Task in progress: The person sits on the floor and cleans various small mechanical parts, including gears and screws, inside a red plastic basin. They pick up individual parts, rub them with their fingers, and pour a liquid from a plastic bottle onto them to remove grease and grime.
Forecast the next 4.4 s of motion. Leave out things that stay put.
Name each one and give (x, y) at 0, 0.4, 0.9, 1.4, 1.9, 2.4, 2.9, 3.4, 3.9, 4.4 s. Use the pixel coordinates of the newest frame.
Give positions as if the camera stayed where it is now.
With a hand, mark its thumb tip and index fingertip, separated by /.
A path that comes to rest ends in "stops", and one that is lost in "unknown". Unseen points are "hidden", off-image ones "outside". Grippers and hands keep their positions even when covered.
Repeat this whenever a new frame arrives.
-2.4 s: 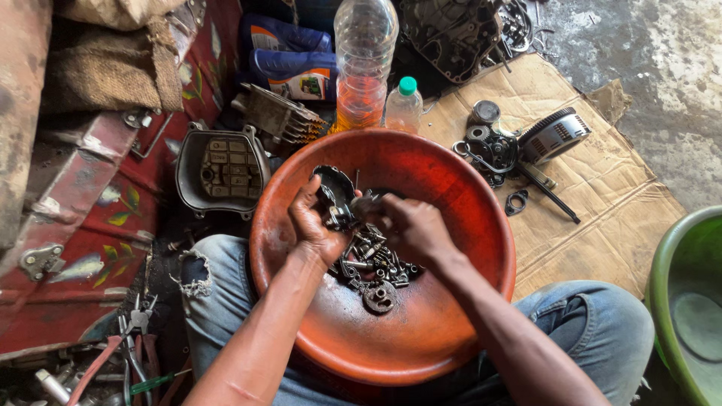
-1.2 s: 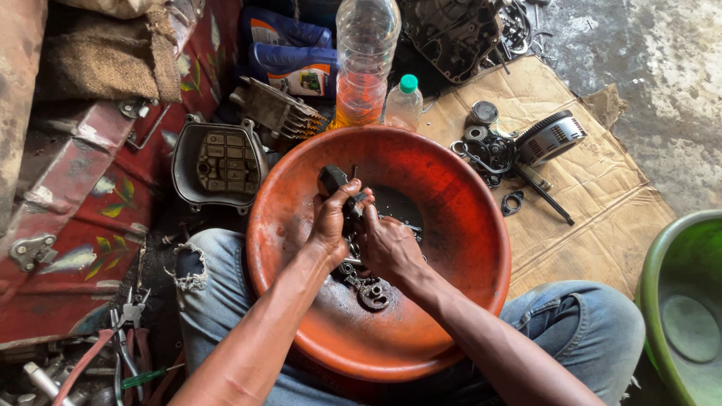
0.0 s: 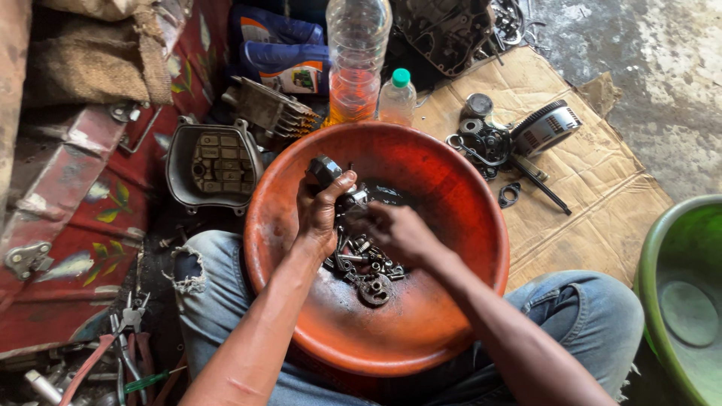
black metal engine housing: (334, 184) (335, 184) (329, 187) (337, 197) (348, 195) (342, 196) (366, 201) (350, 205) (349, 212) (357, 219)
small grey scrubbing brush: (360, 213) (359, 212) (347, 220) (400, 196) (359, 207) (351, 208) (379, 203) (404, 198) hidden hidden
left hand: (350, 177)/(339, 175) (349, 180)/(340, 179) (340, 177)/(338, 176) (331, 167)/(346, 181) (351, 187)/(350, 182) (344, 181)/(345, 179) (366, 193)/(368, 185) (338, 171)/(358, 178) (352, 189)/(365, 178) (363, 196)/(370, 178)
right hand: (373, 224)/(363, 212) (357, 234)/(362, 217) (346, 231)/(352, 229) (408, 194)/(414, 195) (356, 205)/(356, 197) (355, 213)/(354, 202) (374, 205)/(364, 193) (405, 199)/(403, 191) (359, 232)/(367, 226) (370, 228)/(358, 219)

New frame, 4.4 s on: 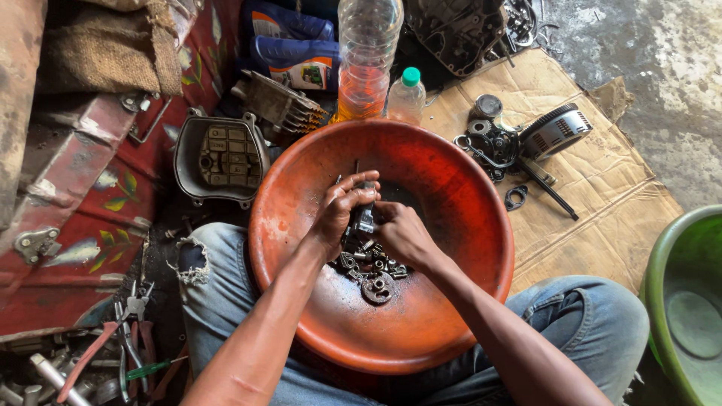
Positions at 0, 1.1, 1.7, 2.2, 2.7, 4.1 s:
black metal engine housing: (362, 217) (346, 200) (346, 204) (350, 197) (364, 206) (367, 208)
small grey scrubbing brush: hidden (400, 181) (364, 204) (363, 207) (374, 209) (377, 211)
left hand: (369, 193)/(375, 176) (320, 159)/(363, 175) (341, 186)/(368, 182) (344, 185)/(384, 184) (356, 191)/(387, 192) (360, 188)/(385, 200)
right hand: (375, 226)/(363, 217) (396, 190)/(407, 189) (361, 218)/(368, 210) (361, 223)/(360, 215) (364, 212)/(364, 226) (366, 220)/(369, 231)

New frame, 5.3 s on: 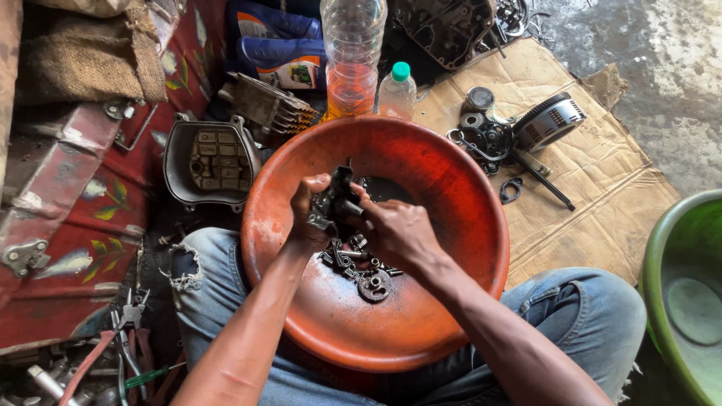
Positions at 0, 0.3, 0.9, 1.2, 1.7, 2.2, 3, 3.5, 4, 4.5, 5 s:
black metal engine housing: (334, 202) (358, 209) (356, 207) (370, 214) (351, 194) (356, 209) (367, 238) (373, 240) (376, 236) (374, 231) (375, 229)
small plastic bottle with green cap: (397, 94) (397, 94) (397, 94) (397, 94) (397, 94) (401, 120) (467, 159) (461, 166) (469, 160) (478, 160) (478, 160)
small grey scrubbing brush: (352, 209) (353, 228) (358, 213) (414, 174) (408, 202) hidden hidden hidden hidden hidden hidden
left hand: (322, 178)/(355, 187) (347, 197)/(368, 199) (355, 182)/(363, 186) (370, 216)/(351, 202) (334, 195)/(326, 184) (348, 207)/(349, 188) (356, 220)/(377, 216) (358, 224)/(380, 215) (391, 229)/(391, 204) (387, 228)/(376, 188) (386, 225)/(376, 191)
right hand: (359, 220)/(359, 211) (354, 246)/(358, 245) (359, 228)/(364, 222) (404, 183)/(403, 175) (441, 134)/(434, 128) (413, 93)/(407, 102) (435, 176)/(433, 143) (428, 178)/(427, 148) (430, 175)/(430, 151) (436, 174)/(435, 153) (440, 155)/(441, 148)

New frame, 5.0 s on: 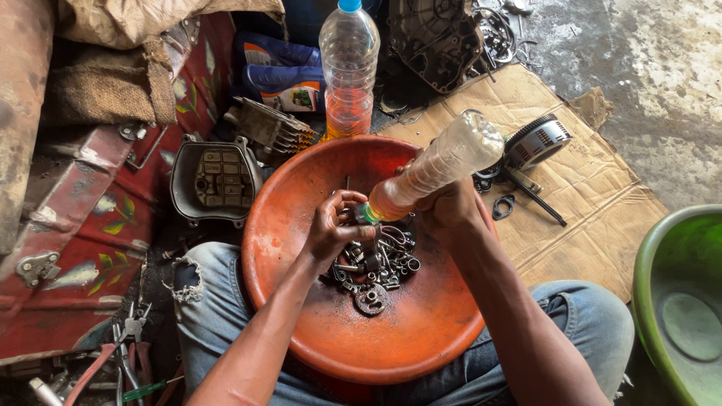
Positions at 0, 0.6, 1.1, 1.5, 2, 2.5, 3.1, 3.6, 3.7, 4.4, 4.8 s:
black metal engine housing: (363, 237) (365, 243) (372, 240) (415, 261) (422, 234) (411, 232) (376, 224) (355, 223) (350, 217) (348, 230) (360, 230)
small plastic bottle with green cap: (435, 167) (421, 173) (410, 180) (402, 178) (428, 161) (446, 150) (417, 165) (386, 188) (395, 182) (378, 192) (386, 186)
left hand: (373, 233)/(365, 200) (353, 194)/(379, 218) (347, 204)/(368, 209) (376, 217)/(382, 224) (438, 272)/(403, 212) (419, 237)/(414, 236) (361, 216)/(380, 207) (355, 219)/(366, 212) (353, 224)/(364, 211) (330, 206)/(350, 200) (339, 202)/(362, 201)
right hand: (421, 165)/(422, 159) (412, 177)/(416, 168) (391, 190)/(396, 179) (389, 183)/(394, 171) (422, 150)/(419, 155) (443, 160)/(437, 150) (410, 179)/(408, 169) (383, 179)/(386, 180) (382, 181)/(381, 181) (377, 184)/(382, 183) (378, 182)/(379, 190)

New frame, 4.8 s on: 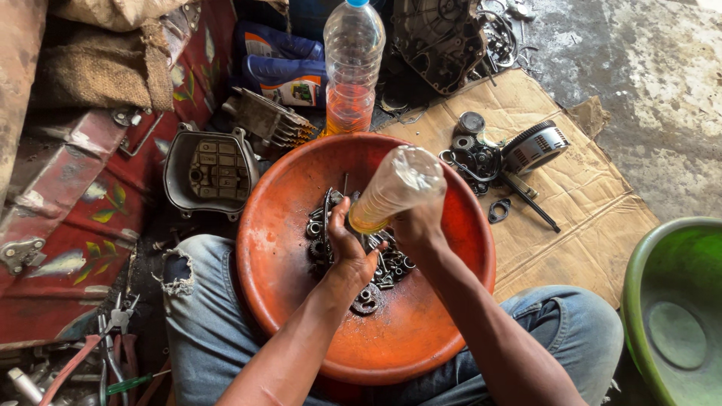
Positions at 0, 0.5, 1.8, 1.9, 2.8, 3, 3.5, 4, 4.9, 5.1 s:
black metal engine housing: (361, 231) (368, 216) (365, 226) (364, 222) (365, 220) (373, 228) (389, 231) (388, 232) (395, 221) (390, 224)
small plastic bottle with green cap: (396, 188) (442, 169) (431, 170) (422, 170) (422, 167) (409, 171) (433, 163) (439, 169) stops
left hand: (341, 202)/(364, 202) (340, 200)/(375, 194) (367, 199)/(352, 204) (362, 198)/(345, 205) (350, 196)/(339, 207) (360, 198)/(369, 196) (400, 231)/(391, 214) (387, 235)/(391, 235) (411, 240)/(388, 199) (402, 240)/(379, 194)
right hand: (383, 184)/(385, 192) (435, 159)/(429, 165) (426, 174)/(425, 166) (420, 176)/(418, 166) (419, 176)/(414, 166) (403, 184)/(405, 172) (427, 169)/(428, 165) (433, 161)/(433, 159) (429, 163)/(429, 168) (432, 164)/(436, 167)

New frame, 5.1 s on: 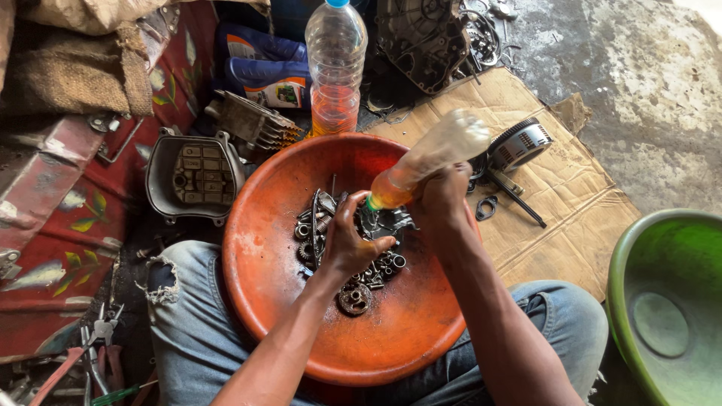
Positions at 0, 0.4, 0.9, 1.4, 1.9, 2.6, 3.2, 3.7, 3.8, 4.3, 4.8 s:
black metal engine housing: (381, 222) (375, 227) (368, 223) (357, 198) (358, 172) (345, 197) (348, 181) (477, 176) (508, 179) (572, 214) (572, 214)
small plastic bottle with green cap: (429, 160) (417, 170) (433, 164) (434, 159) (423, 157) (393, 106) (386, 110) stops
left hand: (393, 239)/(369, 193) (391, 238)/(367, 200) (390, 238)/(362, 206) (378, 221)/(367, 184) (397, 196)/(366, 145) (372, 218)/(342, 176) (372, 202)/(346, 159) (457, 198)/(498, 155) (489, 193)/(546, 160) (386, 188)/(384, 179) (351, 245)/(355, 224)
right hand: (422, 162)/(426, 165) (414, 164)/(422, 162) (426, 163)/(424, 166) (430, 169)/(431, 160) (436, 153)/(425, 158) (412, 110)/(397, 112) (397, 198)/(395, 189) (373, 215)/(376, 203) (382, 214)/(378, 198) (393, 218)/(392, 210) (373, 235)/(389, 208)

